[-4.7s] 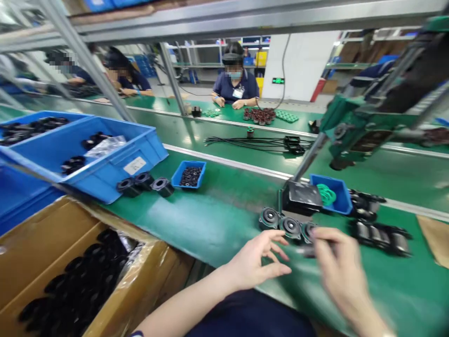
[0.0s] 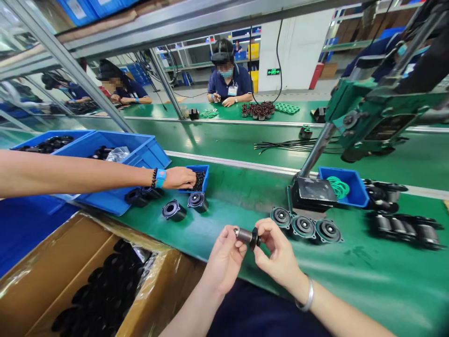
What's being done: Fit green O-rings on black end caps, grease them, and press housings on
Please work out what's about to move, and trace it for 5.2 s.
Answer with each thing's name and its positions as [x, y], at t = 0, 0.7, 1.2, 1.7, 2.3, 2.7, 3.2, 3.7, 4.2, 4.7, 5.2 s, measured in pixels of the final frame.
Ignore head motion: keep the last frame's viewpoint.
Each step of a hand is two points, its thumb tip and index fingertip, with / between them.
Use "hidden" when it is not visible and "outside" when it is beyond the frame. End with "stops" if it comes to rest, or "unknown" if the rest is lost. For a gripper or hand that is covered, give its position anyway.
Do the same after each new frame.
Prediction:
rotor with black disc: [248, 237] [257, 238] [256, 240] [259, 253] [254, 245] hidden hidden hidden hidden hidden hidden
black cylindrical housing: [173, 211] [173, 211] [172, 221] [228, 253] [235, 246] [240, 250] [249, 248] [257, 247] [257, 245] [264, 242] [266, 243]
green O-ring: hidden hidden hidden hidden hidden hidden hidden hidden [333, 179] [347, 181] [266, 236]
left hand: [233, 229]/[235, 232] [212, 230]/[203, 216] [187, 217]/[170, 216] [222, 248]/[228, 239] [245, 251]/[236, 234] [255, 261]/[245, 228] [258, 252]/[253, 231] [262, 258]/[254, 235] [261, 252]/[253, 232] [272, 259]/[261, 228] [258, 239]/[261, 241]
right hand: [258, 247]/[259, 239] [264, 244]/[264, 234] [263, 243]/[262, 235] [267, 254]/[266, 244] [256, 254]/[254, 244] [250, 249]/[247, 245] [223, 252]/[217, 225] [371, 232]/[356, 242] [333, 185]/[338, 188] [354, 183]/[360, 187] [275, 242]/[275, 241]

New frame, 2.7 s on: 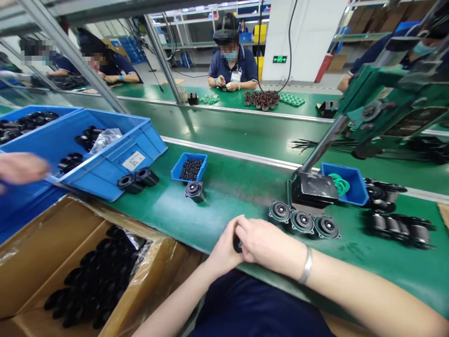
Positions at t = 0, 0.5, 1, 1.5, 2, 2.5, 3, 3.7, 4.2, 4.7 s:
black cylindrical housing: [238, 242] [247, 241] [255, 240] [254, 238] [262, 236] [264, 237] [264, 235] [300, 239] [370, 265] [381, 249]
black cylindrical housing: [280, 213] [280, 213] [280, 213] [280, 213] [280, 213] [280, 213] [280, 213] [297, 217] [368, 239] [366, 237]
black cylindrical housing: [302, 222] [302, 222] [302, 222] [302, 222] [302, 222] [302, 222] [302, 222] [313, 230] hidden hidden
black cylindrical housing: hidden hidden hidden hidden hidden hidden hidden [171, 207] [171, 207] [197, 208]
green O-ring: hidden hidden hidden [334, 176] [352, 179] [265, 230] [263, 246] hidden hidden hidden
left hand: [252, 254]/[243, 221] [255, 245]/[251, 224] [259, 251]/[252, 228] [258, 245]/[251, 225] [269, 253]/[259, 221] [257, 233]/[259, 235] [252, 239]/[260, 247] [299, 258]/[302, 206] [398, 316]/[375, 223] [197, 203]/[187, 183]
right hand: [248, 242]/[245, 238] [221, 245]/[215, 217] [375, 231]/[358, 240] [333, 183]/[338, 186] [359, 182]/[364, 186] [274, 236]/[274, 235] [272, 253]/[268, 249] [307, 236]/[310, 216] unknown

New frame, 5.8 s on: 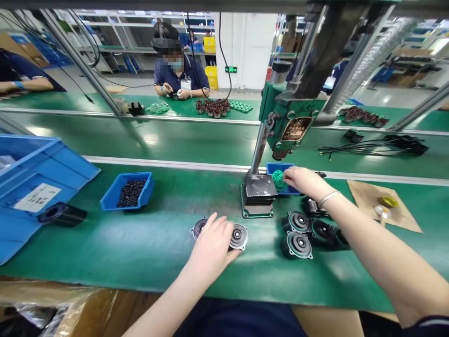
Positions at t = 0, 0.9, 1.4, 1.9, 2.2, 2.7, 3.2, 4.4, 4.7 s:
black cylindrical housing: [238, 236] [242, 248] [243, 249] [243, 251] [248, 242] [264, 232] stops
black cylindrical housing: [201, 228] [202, 230] [202, 230] [202, 230] [202, 230] [202, 230] [216, 237] [220, 250] [221, 250]
green O-ring: [279, 175] [248, 244] [243, 248] [244, 262] hidden hidden hidden hidden hidden
green O-ring: hidden hidden hidden hidden hidden [280, 178] [282, 176] [219, 251] hidden
left hand: [236, 248]/[236, 230] [244, 278]/[244, 225] [235, 254]/[239, 251] [240, 267]/[240, 267] [242, 255]/[244, 245] [231, 248]/[225, 227] [223, 248]/[219, 220] [209, 253]/[213, 255] [216, 276]/[219, 273]
right hand: [285, 180]/[287, 182] [260, 254]/[256, 253] [255, 249]/[252, 249] [253, 268]/[249, 264] [262, 259]/[255, 251] [282, 180]/[283, 180] [285, 178]/[289, 179] [226, 266]/[227, 250] [229, 273]/[223, 267]

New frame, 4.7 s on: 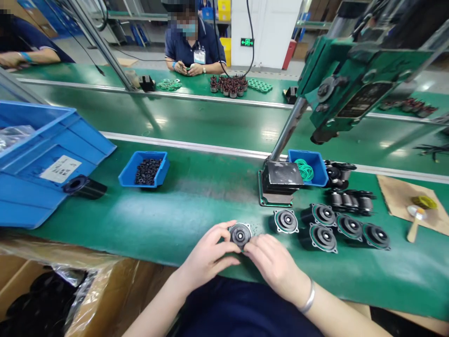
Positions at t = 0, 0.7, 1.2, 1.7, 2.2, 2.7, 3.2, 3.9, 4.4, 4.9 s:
black cylindrical housing: [286, 221] [287, 220] [290, 210] [288, 209] [290, 210] [282, 209] [247, 232] [246, 233] [246, 233] [250, 236]
black cylindrical housing: [240, 235] [286, 251] [288, 235] [286, 234] [289, 237] stops
small wooden-handled brush: [414, 227] [416, 224] [417, 223] outside outside outside [313, 207] [252, 205] [266, 214] [270, 253]
left hand: [236, 260]/[239, 257] [286, 263]/[297, 243] [287, 249]/[288, 208] [292, 249]/[279, 206] [284, 219]/[283, 200] [284, 217]/[285, 199] [253, 249]/[241, 205] [253, 253]/[237, 206] [255, 251]/[237, 206] [258, 249]/[236, 210]
right hand: [250, 258]/[243, 252] [397, 213]/[398, 205] [424, 229]/[405, 220] outside outside outside [325, 206]/[326, 204] [251, 205]/[254, 205] [262, 215]/[261, 213] [267, 256]/[264, 253]

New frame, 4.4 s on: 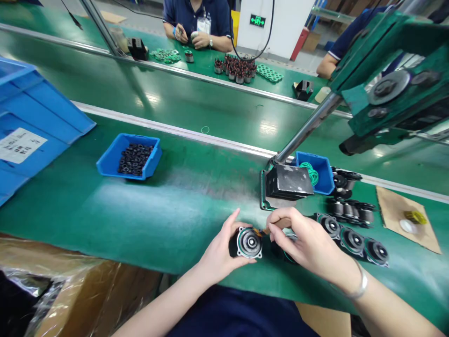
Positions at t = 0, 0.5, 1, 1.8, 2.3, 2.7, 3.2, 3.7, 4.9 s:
black cylindrical housing: [248, 242] [252, 246] [251, 246] [204, 185] [211, 172] stops
black cylindrical housing: [289, 249] [289, 249] [289, 249] [289, 249] [292, 250] [269, 247] stops
small wooden-handled brush: [275, 227] [276, 273] [247, 257] [331, 242] [357, 239] [313, 230] [290, 225] [302, 268] [292, 271]
left hand: [255, 262]/[238, 210] [258, 258]/[237, 215] [257, 255]/[236, 216] [211, 196]/[195, 161] [289, 269]/[291, 222] [272, 267]/[262, 217] [272, 267]/[261, 218] [271, 264]/[264, 221] [273, 266]/[268, 222]
right hand: [272, 228]/[271, 227] [275, 277]/[274, 276] [255, 291]/[246, 291] [342, 267]/[350, 271] [360, 242]/[369, 238] [319, 231]/[321, 226] [289, 229]/[287, 225] [304, 273]/[303, 272] [295, 307]/[293, 313]

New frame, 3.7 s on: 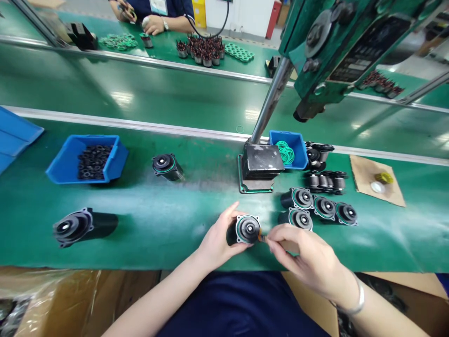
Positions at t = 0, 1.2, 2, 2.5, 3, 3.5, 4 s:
black cylindrical housing: [300, 221] [300, 221] [300, 221] [297, 220] [253, 244] stops
black cylindrical housing: [300, 198] [300, 198] [300, 198] [299, 198] [250, 216] stops
black cylindrical housing: [246, 229] [246, 229] [177, 172] stops
small wooden-handled brush: [270, 241] [262, 245] [355, 199] [328, 193] [298, 205] [261, 187] [275, 199]
left hand: [250, 243]/[239, 204] [252, 245]/[242, 204] [194, 182]/[185, 152] [300, 242]/[303, 184] [256, 262]/[245, 201] [255, 266]/[236, 197] [252, 261]/[239, 198]
right hand: [273, 245]/[270, 244] [263, 277]/[263, 282] [349, 210]/[342, 195] [330, 204]/[320, 191] [302, 219]/[292, 208] [261, 192]/[259, 190] [272, 203]/[271, 199]

